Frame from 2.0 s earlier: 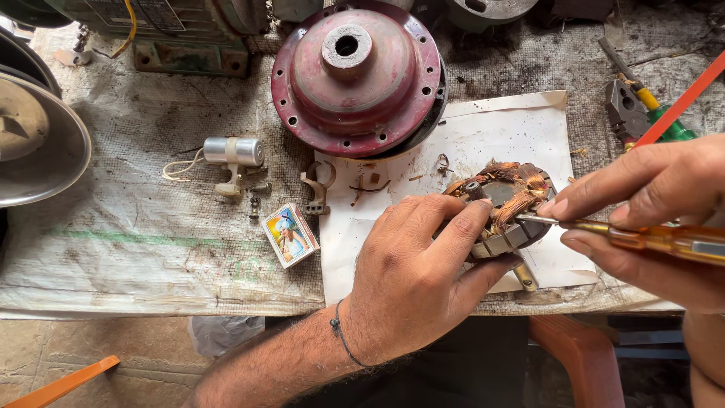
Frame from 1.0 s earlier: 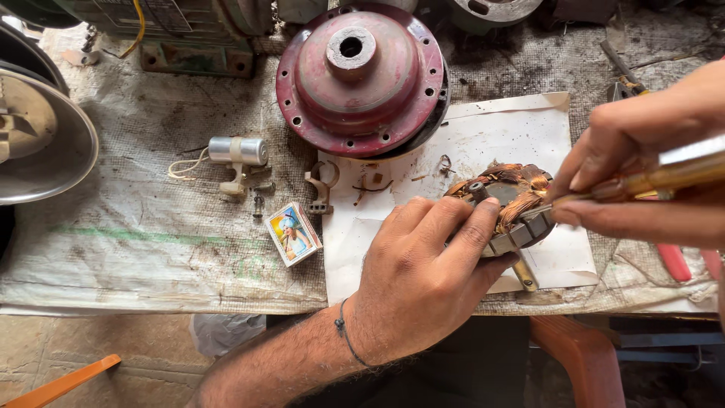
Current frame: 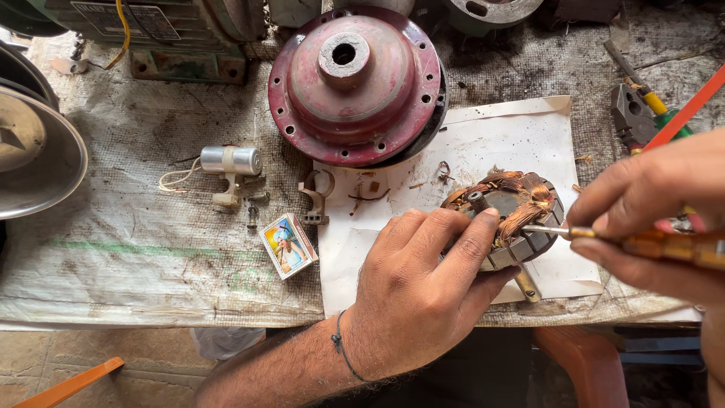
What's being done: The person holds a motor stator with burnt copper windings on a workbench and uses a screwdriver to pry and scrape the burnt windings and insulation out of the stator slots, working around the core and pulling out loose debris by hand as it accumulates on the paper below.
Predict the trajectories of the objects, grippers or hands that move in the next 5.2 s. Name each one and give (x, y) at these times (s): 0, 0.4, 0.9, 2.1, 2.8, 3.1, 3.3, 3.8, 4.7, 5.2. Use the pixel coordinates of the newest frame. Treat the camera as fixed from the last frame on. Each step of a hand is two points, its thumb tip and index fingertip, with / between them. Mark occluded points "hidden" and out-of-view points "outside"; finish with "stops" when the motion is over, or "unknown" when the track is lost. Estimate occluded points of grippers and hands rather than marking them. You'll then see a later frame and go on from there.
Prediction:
amber-handled screwdriver: (640, 241) (632, 292) (629, 168) (639, 252) (640, 265) (618, 149) (617, 152) (638, 171) (601, 157) (618, 218)
right hand: (575, 231)/(612, 227) (553, 254)/(585, 260) (566, 224)/(588, 198) (581, 253)/(615, 246) (550, 243)/(581, 232) (553, 213)/(594, 189) (554, 204)/(588, 183) (590, 221)/(567, 201) (598, 172)/(616, 133) (588, 230)/(580, 207)

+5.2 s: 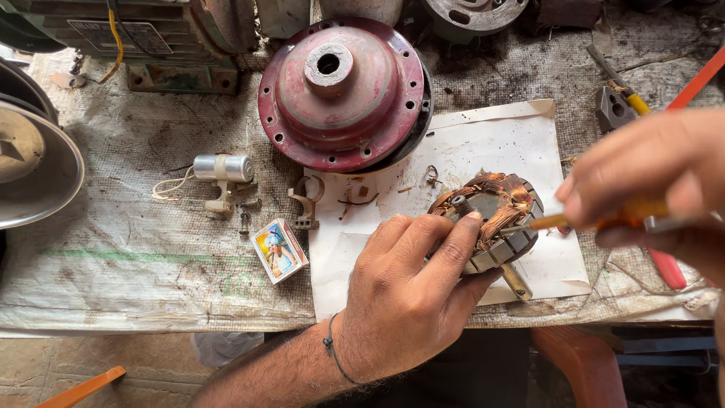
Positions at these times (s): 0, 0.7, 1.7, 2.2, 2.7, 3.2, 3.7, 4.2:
amber-handled screwdriver: (600, 216) (626, 219) (620, 219) (606, 237) (581, 139) (580, 139) (682, 146) (590, 233)
right hand: (573, 229)/(563, 206) (627, 233)/(628, 212) (634, 214)/(609, 199) (664, 204)/(600, 213) (592, 150)/(614, 75) (599, 120)/(608, 49) (599, 168)/(599, 122) (531, 233)/(570, 197)

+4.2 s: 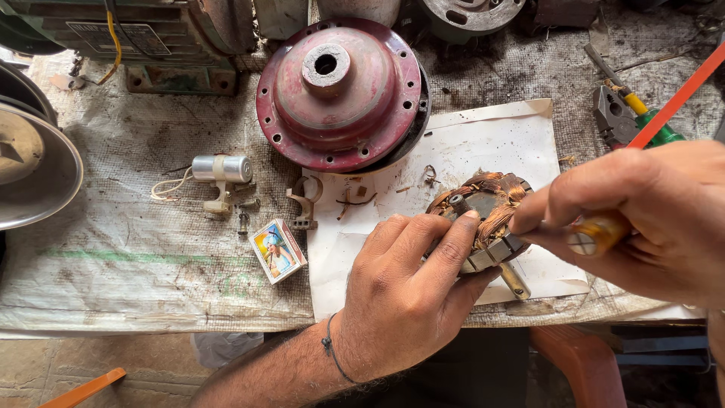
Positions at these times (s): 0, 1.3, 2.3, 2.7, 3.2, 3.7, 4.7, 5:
amber-handled screwdriver: (583, 235) (617, 184) (616, 190) (605, 227) (574, 164) (600, 213) (561, 175) (559, 179)
left hand: (483, 281)/(473, 216) (487, 271)/(497, 226) (487, 287)/(502, 207) (488, 287)/(501, 207) (486, 288)/(501, 211) (490, 289)/(501, 209) (492, 292)/(499, 213) (495, 294)/(499, 211)
right hand: (526, 234)/(563, 199) (636, 184)/(630, 152) (615, 207)/(600, 162) (613, 250)/(610, 216) (588, 180)/(567, 158) (616, 237)/(605, 201) (573, 192)/(551, 179) (572, 195)/(549, 181)

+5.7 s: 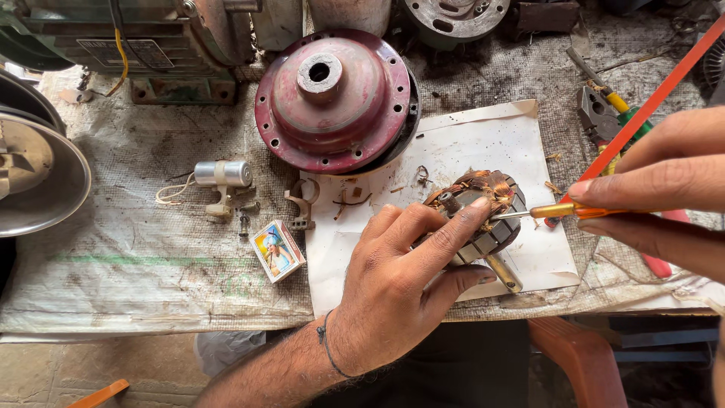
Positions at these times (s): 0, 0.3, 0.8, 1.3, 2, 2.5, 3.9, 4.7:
amber-handled screwdriver: (589, 210) (582, 171) (556, 165) (560, 182) (581, 209) (578, 199) (587, 192) (548, 179)
left hand: (483, 280)/(486, 199) (483, 282)/(486, 203) (483, 280)/(485, 202) (481, 280)/(476, 195) (482, 283)/(462, 216) (480, 282)/(461, 218) (481, 285)/(466, 220) (481, 281)/(468, 216)
right hand: (606, 234)/(575, 198) (575, 198)/(550, 175) (577, 185)/(545, 175) (557, 213)/(537, 170) (593, 221)/(553, 205) (565, 213)/(522, 198) (577, 214)/(549, 193) (550, 189)/(523, 196)

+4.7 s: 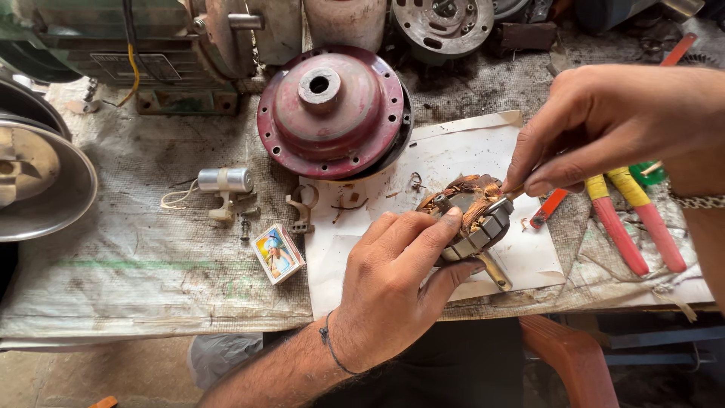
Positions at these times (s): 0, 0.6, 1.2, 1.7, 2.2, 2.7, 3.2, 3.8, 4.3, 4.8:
amber-handled screwdriver: (532, 179) (559, 176) (491, 208) (521, 209) (479, 239) (497, 216) (583, 203) (535, 254) (594, 191) (599, 208)
right hand: (535, 188)/(510, 195) (535, 203)/(521, 187) (503, 233)/(509, 221) (498, 233)/(492, 209) (496, 258)/(490, 230) (490, 242)/(491, 211) (541, 209)/(554, 190) (517, 250)/(501, 218) (545, 169)/(560, 145) (577, 226)/(564, 191)

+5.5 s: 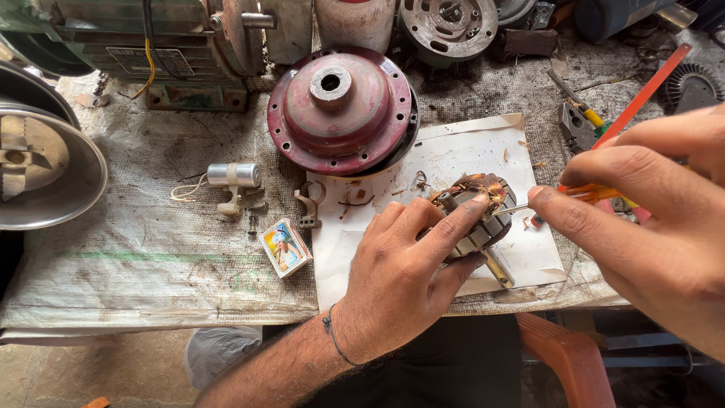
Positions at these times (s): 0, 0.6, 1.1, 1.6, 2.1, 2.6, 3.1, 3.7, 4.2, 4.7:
amber-handled screwdriver: (578, 196) (555, 183) (541, 187) (585, 181) (590, 219) (541, 187) (536, 194) (575, 216) (584, 203) (579, 214)
left hand: (472, 266)/(484, 194) (472, 266)/(483, 194) (473, 263)/(483, 193) (473, 268)/(471, 190) (479, 265)/(477, 202) (475, 262)/(481, 201) (473, 261)/(478, 203) (474, 263)/(488, 195) (469, 266)/(460, 188) (472, 265)/(461, 190)
right hand: (590, 222)/(542, 195) (539, 197)/(527, 179) (524, 195)/(521, 180) (579, 203)/(553, 181) (558, 239)/(528, 199) (540, 198)/(532, 184) (528, 201)/(533, 184) (569, 224)/(550, 186) (573, 220)/(538, 187) (577, 239)/(537, 200)

